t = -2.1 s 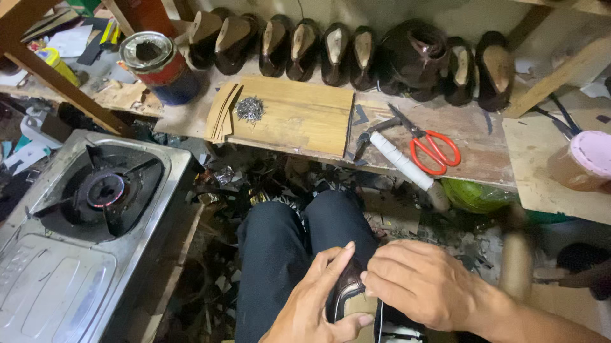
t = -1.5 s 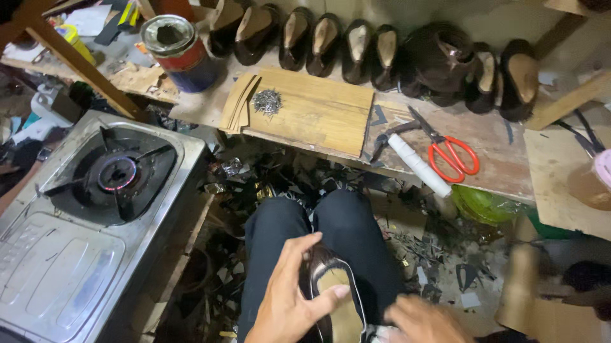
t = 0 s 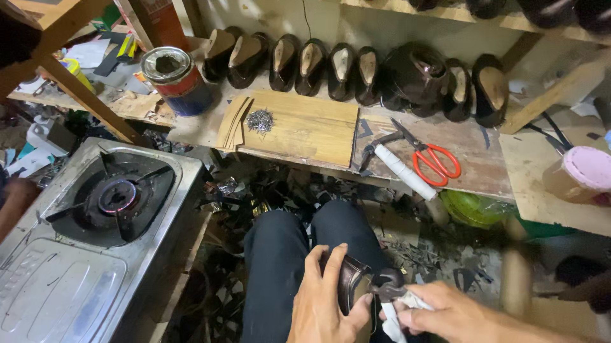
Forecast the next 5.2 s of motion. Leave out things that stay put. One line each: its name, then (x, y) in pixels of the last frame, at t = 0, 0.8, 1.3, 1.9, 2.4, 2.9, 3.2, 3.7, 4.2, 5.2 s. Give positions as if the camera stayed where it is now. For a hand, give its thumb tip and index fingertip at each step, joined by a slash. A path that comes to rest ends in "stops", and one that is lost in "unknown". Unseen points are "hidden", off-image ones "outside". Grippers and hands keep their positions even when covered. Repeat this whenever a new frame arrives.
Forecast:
dark brown shoe on a last with tan insole: (351, 295) (357, 290) (331, 292) (328, 289) (325, 291) (353, 296) (371, 306) (382, 317) (357, 286) (345, 293)
lasting pincers with white-wrapped handles: (394, 297) (403, 285) (386, 259) (311, 136) (344, 205) (405, 295) (435, 302) (450, 308) (411, 295) (391, 291)
left hand: (366, 303)/(340, 247) (368, 292)/(341, 238) (328, 267)/(308, 232) (325, 271)/(309, 236) (325, 274)/(305, 237) (366, 310)/(347, 250) (382, 322)/(377, 263) (396, 338)/(394, 272) (374, 302)/(356, 245) (352, 281)/(336, 232)
right hand: (404, 317)/(400, 323) (406, 302)/(398, 302) (385, 270)/(386, 269) (316, 144)/(320, 146) (345, 211)/(349, 212) (412, 309)/(418, 317) (448, 316)/(458, 322) (470, 320)/(487, 328) (404, 309)/(393, 300) (399, 304)/(387, 302)

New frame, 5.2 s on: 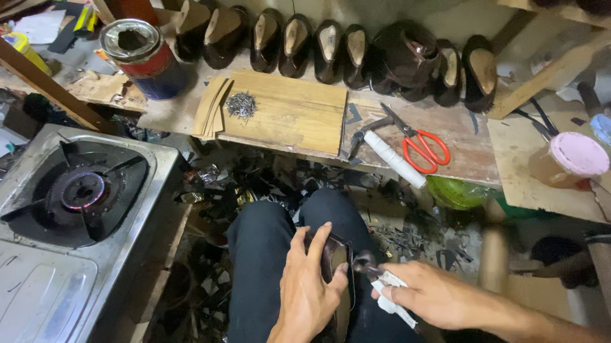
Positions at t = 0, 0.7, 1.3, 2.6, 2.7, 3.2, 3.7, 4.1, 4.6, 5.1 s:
dark brown shoe on a last with tan insole: (335, 284) (332, 274) (335, 279) (329, 288) (332, 286) (324, 248) (312, 235) (313, 237) (308, 236) (306, 232)
lasting pincers with white-wrapped handles: (381, 279) (362, 273) (357, 288) (355, 287) (358, 283) (379, 284) (328, 270) (331, 270) (332, 278) (348, 245)
left hand: (342, 271)/(325, 223) (342, 274)/(327, 224) (334, 280)/(325, 235) (318, 276)/(320, 240) (322, 273)/(320, 239) (298, 294)/(304, 254) (294, 262)/(300, 231) (292, 268)/(303, 232) (311, 243)/(309, 214) (305, 241)/(305, 211)
right hand: (389, 292)/(376, 290) (357, 279)/(348, 269) (351, 291)/(350, 291) (351, 297)/(338, 291) (358, 294)/(344, 289) (374, 302)/(362, 282) (333, 278)/(328, 267) (335, 282)/(334, 264) (332, 284)/(323, 282) (349, 253)/(345, 239)

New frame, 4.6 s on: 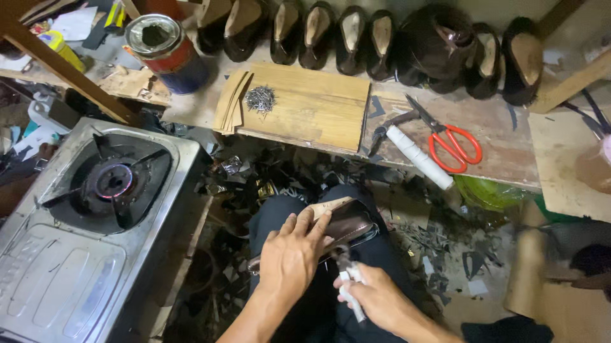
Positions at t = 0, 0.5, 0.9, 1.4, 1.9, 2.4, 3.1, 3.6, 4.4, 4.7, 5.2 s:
lasting pincers with white-wrapped handles: (348, 276) (366, 244) (366, 245) (366, 243) (356, 252) (332, 289) (332, 286) (367, 291) (334, 270) (333, 270) (341, 303)
left hand: (328, 241)/(326, 211) (321, 238)/(322, 208) (329, 240)/(330, 208) (321, 238)/(322, 203) (322, 245)/(321, 204) (288, 266)/(288, 237) (302, 268)/(305, 240) (306, 262)/(310, 229) (307, 272)/(298, 223) (304, 275)/(300, 222) (300, 277)/(298, 222)
right hand: (348, 282)/(339, 279) (366, 253)/(363, 238) (377, 263)/(373, 237) (364, 256)/(369, 249) (355, 254)/(359, 253) (332, 293)/(325, 297) (339, 295)/(338, 281) (355, 293)/(349, 279) (336, 281)/(342, 276) (333, 279)/(343, 276) (330, 294)/(336, 282)

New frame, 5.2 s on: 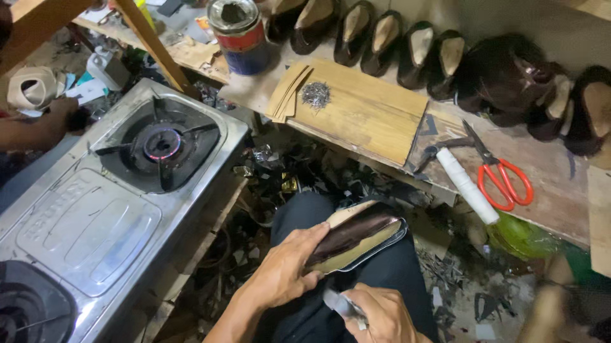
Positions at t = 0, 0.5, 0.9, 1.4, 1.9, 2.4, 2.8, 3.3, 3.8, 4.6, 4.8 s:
dark brown shoe on a last with tan insole: (346, 240) (344, 239) (356, 230) (372, 218) (338, 241) (352, 242) stops
lasting pincers with white-wrapped handles: (350, 313) (370, 266) (378, 269) (401, 277) (381, 274) (359, 290) (360, 289) (356, 285) (373, 284) (377, 278) (388, 281)
left hand: (316, 276)/(325, 222) (314, 278)/(322, 224) (361, 243)/(352, 203) (383, 220)/(385, 170) (309, 279)/(308, 241) (328, 273)/(339, 238) (327, 276)/(341, 243) (343, 258)/(348, 231) (335, 268)/(349, 232) (365, 253)/(361, 221) (356, 254)/(358, 220)
right hand: (341, 300)/(349, 291) (366, 274)/(378, 281) (370, 272)/(370, 268) (392, 273)/(384, 269) (376, 281)/(370, 272) (361, 301)/(355, 282) (367, 308)/(363, 271) (361, 301)/(365, 269) (377, 290)/(365, 281) (378, 287)/(378, 272) (389, 294)/(392, 288)

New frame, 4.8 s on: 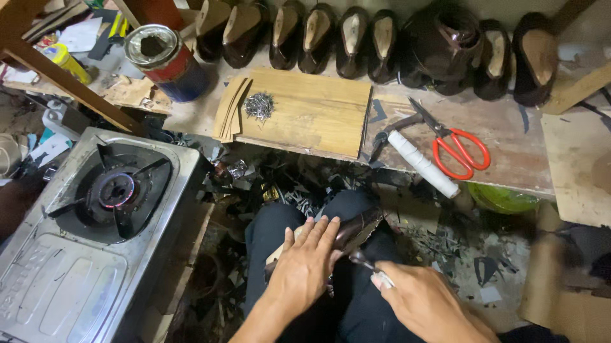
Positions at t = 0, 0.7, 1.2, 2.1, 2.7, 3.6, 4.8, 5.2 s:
lasting pincers with white-wrapped handles: (375, 272) (360, 247) (354, 255) (329, 290) (337, 279) (367, 250) (363, 260) (362, 261)
left hand: (337, 254)/(332, 219) (323, 250)/(319, 212) (280, 277)/(277, 247) (286, 284)/(290, 257) (289, 280)/(291, 252) (292, 276)/(292, 248) (312, 293)/(290, 254) (310, 294)/(290, 255)
right hand: (379, 286)/(381, 278) (355, 255)/(364, 258) (352, 267)/(352, 267) (334, 299)/(328, 278) (337, 287)/(341, 279) (365, 260)/(371, 262) (354, 264)/(365, 267) (353, 265)/(365, 269)

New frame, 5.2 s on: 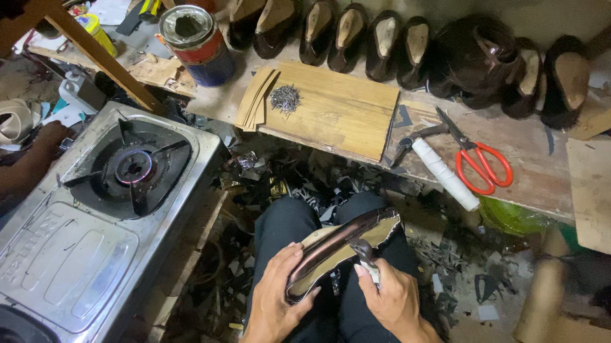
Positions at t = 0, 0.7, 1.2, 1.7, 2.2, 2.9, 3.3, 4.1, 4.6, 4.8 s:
left hand: (315, 292)/(300, 251) (314, 288)/(292, 238) (315, 289)/(292, 239) (315, 288)/(293, 239) (316, 288)/(293, 238) (317, 289)/(295, 240) stops

